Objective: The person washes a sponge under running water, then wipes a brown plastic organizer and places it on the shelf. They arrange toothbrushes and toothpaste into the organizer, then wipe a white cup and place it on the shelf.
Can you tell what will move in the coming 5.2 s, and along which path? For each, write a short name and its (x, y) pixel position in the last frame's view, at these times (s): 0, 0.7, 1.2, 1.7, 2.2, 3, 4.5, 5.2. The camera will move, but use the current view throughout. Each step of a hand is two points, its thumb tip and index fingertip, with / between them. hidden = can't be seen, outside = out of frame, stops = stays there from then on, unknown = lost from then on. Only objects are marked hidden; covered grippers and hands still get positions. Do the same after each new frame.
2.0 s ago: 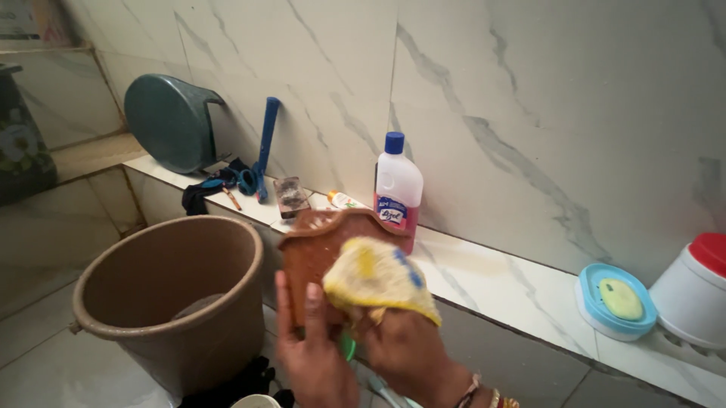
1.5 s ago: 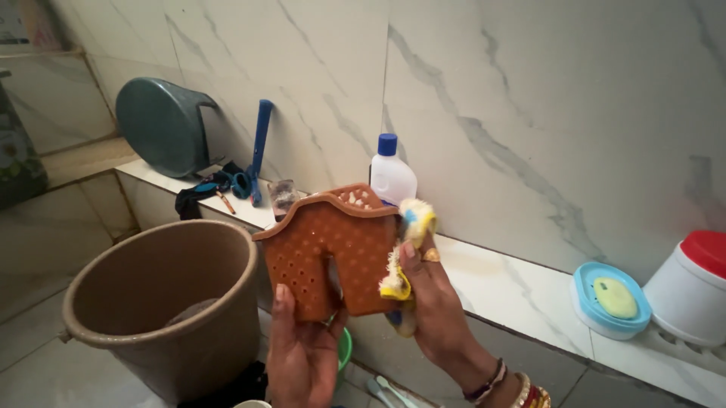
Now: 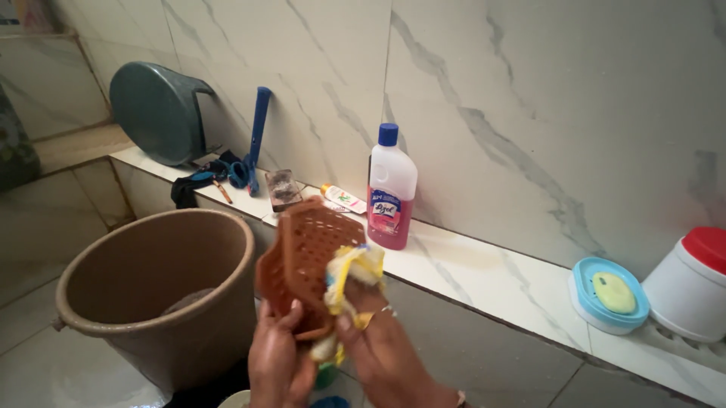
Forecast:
brown plastic organizer: (309, 266) (380, 264) (468, 238) (491, 239) (484, 237) stops
yellow-edged spotted cloth: (352, 281) (431, 242) (365, 363) (388, 332) (409, 300) (369, 347) (430, 281) (435, 292)
red and blue toothpaste tube: hidden hidden hidden hidden (391, 399) (391, 399) (473, 249) (540, 222)
left hand: (297, 301)/(286, 273) (363, 293)/(356, 259) (456, 253)/(431, 230) (468, 264)/(449, 240) (416, 295)/(409, 268) (373, 337)/(364, 314) (456, 307)/(439, 288) (448, 316)/(429, 292)
right hand: (347, 320)/(336, 278) (431, 259)/(403, 252) (401, 324)/(380, 321) (412, 301)/(403, 303) (421, 276)/(408, 279) outside (468, 240)/(474, 224) (560, 206)/(581, 176)

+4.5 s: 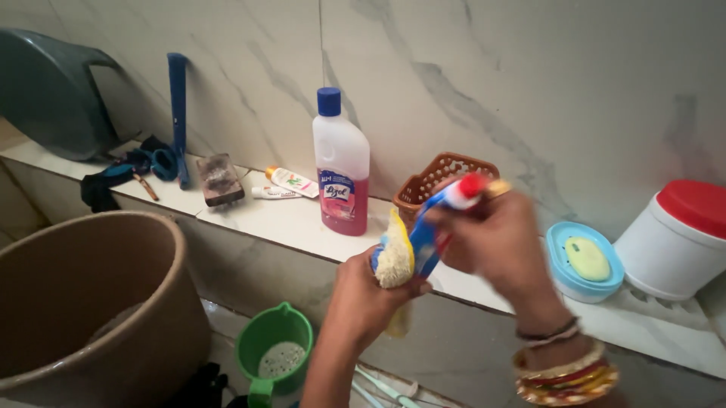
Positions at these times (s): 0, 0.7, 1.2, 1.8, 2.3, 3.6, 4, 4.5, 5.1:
yellow-edged spotted cloth: (394, 258) (401, 268) (398, 267) (315, 242) (258, 256) (215, 228) (315, 249) (391, 264) (439, 236)
red and blue toothpaste tube: (437, 221) (511, 180) (497, 195) stops
white toothpaste tube: (276, 193) (276, 193) (276, 193) (276, 193) (276, 193) (276, 183) (320, 221) (458, 187) (511, 182)
left hand: (423, 285)/(404, 265) (416, 293)/(395, 268) (413, 292)/(391, 266) (336, 247)/(295, 229) (247, 248)/(239, 227) (232, 247)/(201, 200) (318, 254)/(304, 235) (401, 269)/(390, 254) (428, 255)/(444, 199)
right hand: (432, 209)/(438, 191) (531, 160)/(553, 124) (501, 184)/(520, 157) (395, 199)/(394, 174) (288, 220)/(268, 199) (286, 191)/(283, 173) (332, 227)/(317, 202) (476, 152)/(483, 115) (522, 166)/(521, 145)

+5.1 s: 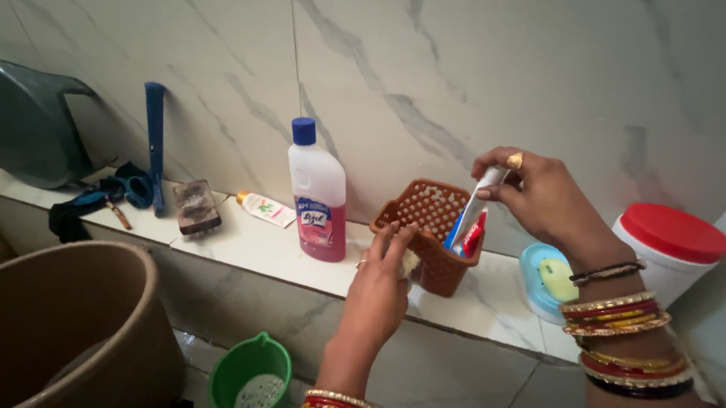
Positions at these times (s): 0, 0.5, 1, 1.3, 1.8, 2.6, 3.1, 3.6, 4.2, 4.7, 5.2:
yellow-edged spotted cloth: (408, 264) (409, 269) (392, 263) (309, 261) (282, 323) (296, 314) (278, 309) (314, 317) (337, 314) (312, 380) (293, 311)
white toothpaste tube: (473, 210) (471, 235) (464, 236) stops
mint green toothbrush: hidden hidden hidden hidden (352, 405) (323, 371) (295, 338) (278, 306) (349, 278) (357, 245) (334, 261)
left hand: (399, 283)/(411, 228) (401, 292)/(410, 227) (387, 286)/(389, 226) (312, 265)/(288, 227) (286, 319)/(279, 302) (303, 309)/(291, 297) (284, 296)/(276, 320) (297, 295)/(302, 296) (353, 306)/(330, 321) outside/(308, 380) (309, 303)/(285, 297)
right hand: (482, 194)/(480, 175) (471, 227)/(472, 201) (458, 211)/(455, 190) (332, 286)/(318, 261) (335, 366)/(339, 362) (310, 351)/(302, 344) (310, 351)/(300, 343) (329, 336)/(297, 309) (376, 235)/(373, 234) (344, 297)/(339, 302) (338, 308)/(336, 311)

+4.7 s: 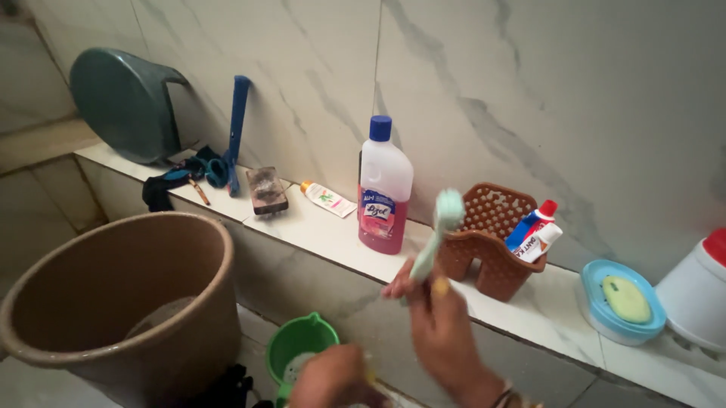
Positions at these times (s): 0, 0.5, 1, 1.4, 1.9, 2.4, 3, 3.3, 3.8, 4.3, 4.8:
yellow-edged spotted cloth: (368, 368) (356, 301) (365, 300) (362, 301) (357, 319) (357, 315) (357, 300) (338, 305) (368, 315) (329, 308) (275, 292)
mint green toothbrush: (432, 244) (402, 258) (470, 189) (451, 202) stops
light blue toothbrush: outside outside outside outside outside (373, 394) (367, 294) (382, 286) (408, 272) (387, 310) (386, 316)
left hand: (390, 399)/(362, 368) (372, 296)/(348, 288) (381, 290)/(369, 288) (379, 291)/(368, 291) (367, 318)/(353, 306) (364, 312)/(357, 302) (375, 294)/(359, 298) (304, 279)/(331, 277) (375, 324)/(374, 300) (340, 308)/(340, 300) (261, 267)/(269, 271)
right hand: (412, 292)/(405, 297) (400, 303)/(396, 307) (458, 215)/(470, 207) (455, 230)/(461, 230) (383, 371)/(384, 371) (375, 402)/(374, 386) (369, 351)/(368, 345) (369, 338)/(366, 331) (389, 285)/(389, 289) (416, 302)/(416, 294) (378, 348)/(378, 354)

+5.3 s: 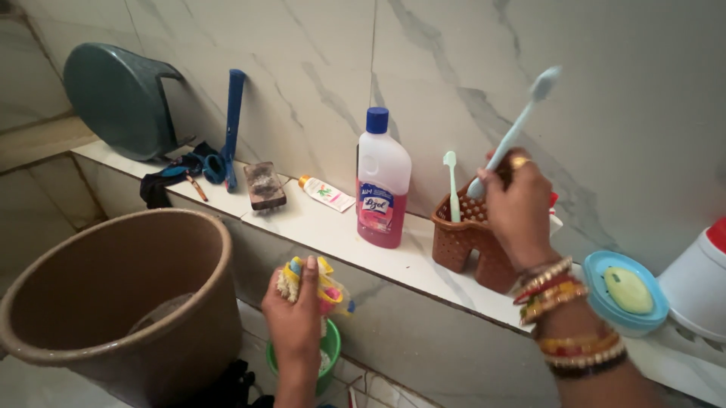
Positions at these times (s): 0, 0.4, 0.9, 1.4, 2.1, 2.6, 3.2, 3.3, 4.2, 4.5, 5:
yellow-edged spotted cloth: (315, 286) (314, 286) (328, 289) (353, 339) (268, 275) (293, 281) (321, 288) (341, 294) (395, 298) (389, 304) (377, 301)
light blue toothbrush: (513, 134) (437, 182) stops
red and white toothbrush: (353, 398) (353, 398) (353, 398) (357, 348) (360, 303) (331, 305) (381, 294) (366, 294) (521, 160) (483, 175) (457, 184)
left hand: (309, 263)/(314, 271) (309, 264)/(315, 269) (338, 283)/(337, 283) (358, 350)/(354, 335) (261, 264)/(260, 257) (286, 262)/(272, 255) (315, 271)/(312, 264) (349, 284)/(340, 273) (412, 309)/(399, 285) (407, 315)/(394, 295) (397, 307)/(383, 285)
right hand: (484, 171)/(490, 163) (456, 212)/(456, 205) (403, 268)/(395, 256) outside (386, 321)/(379, 310) (352, 324)/(351, 326) (375, 337)/(371, 340) (369, 341)/(368, 341) (555, 122)/(569, 112) (494, 138)/(493, 120) (458, 197)/(462, 190)

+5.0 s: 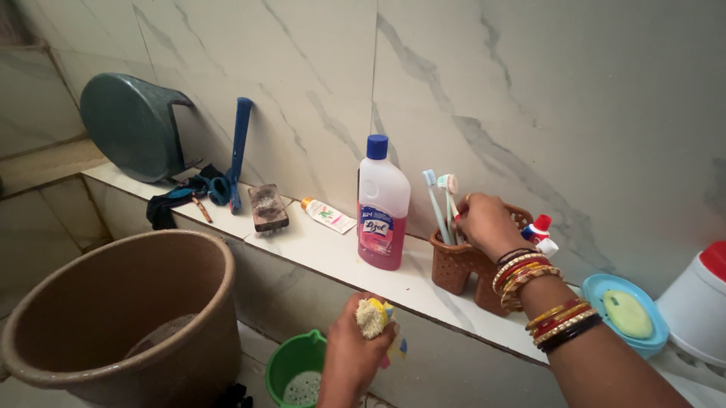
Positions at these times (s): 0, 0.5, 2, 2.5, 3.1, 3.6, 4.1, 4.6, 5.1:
yellow-edged spotted cloth: (375, 320) (366, 314) (328, 325) (330, 334) (349, 336) (351, 303) (314, 333) (329, 318) (361, 325)
red and white toothbrush: (454, 206) (468, 181) (459, 209) stops
metal tongue cleaner: hidden hidden outside hidden hidden (364, 286) (399, 231) stops
left hand: (395, 326)/(381, 304) (386, 318)/(371, 298) (338, 316)/(322, 299) (337, 317)/(331, 306) (358, 311)/(357, 313) (354, 275)/(346, 283) (279, 312)/(300, 302) (329, 299)/(321, 277) (366, 299)/(358, 273)
right hand: (455, 219)/(459, 213) (464, 182)/(475, 169) (361, 352)/(358, 353) outside (377, 350)/(379, 341) (380, 287)/(380, 282) (430, 253)/(432, 238) (382, 304)/(371, 280) (440, 238)/(434, 228)

